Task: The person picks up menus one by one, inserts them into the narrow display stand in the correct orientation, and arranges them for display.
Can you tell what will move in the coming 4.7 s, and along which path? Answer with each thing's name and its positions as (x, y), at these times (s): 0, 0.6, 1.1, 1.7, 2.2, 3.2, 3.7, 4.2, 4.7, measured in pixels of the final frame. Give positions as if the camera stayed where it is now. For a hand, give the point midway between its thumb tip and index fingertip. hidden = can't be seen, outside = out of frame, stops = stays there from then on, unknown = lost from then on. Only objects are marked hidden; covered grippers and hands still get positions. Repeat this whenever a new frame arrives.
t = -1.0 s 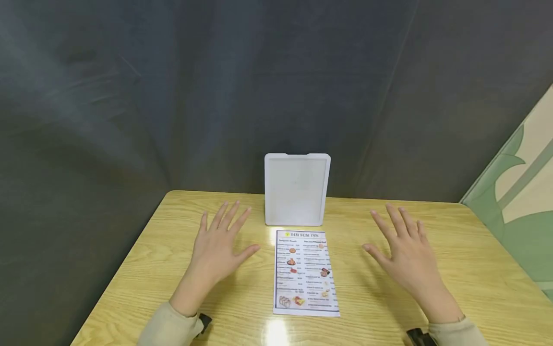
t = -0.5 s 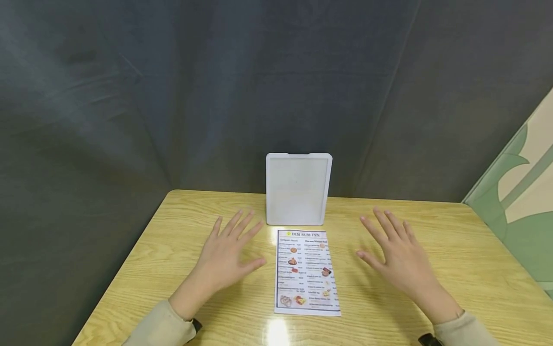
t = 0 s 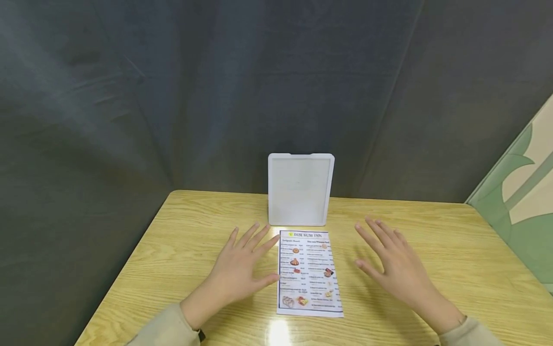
left hand: (285, 256) (293, 271) (296, 279) (294, 285) (294, 288) (295, 286) (295, 286) (293, 281) (289, 276)
right hand: (361, 244) (351, 256) (346, 265) (341, 280) (337, 291) (342, 285) (339, 283) (342, 284) (343, 286)

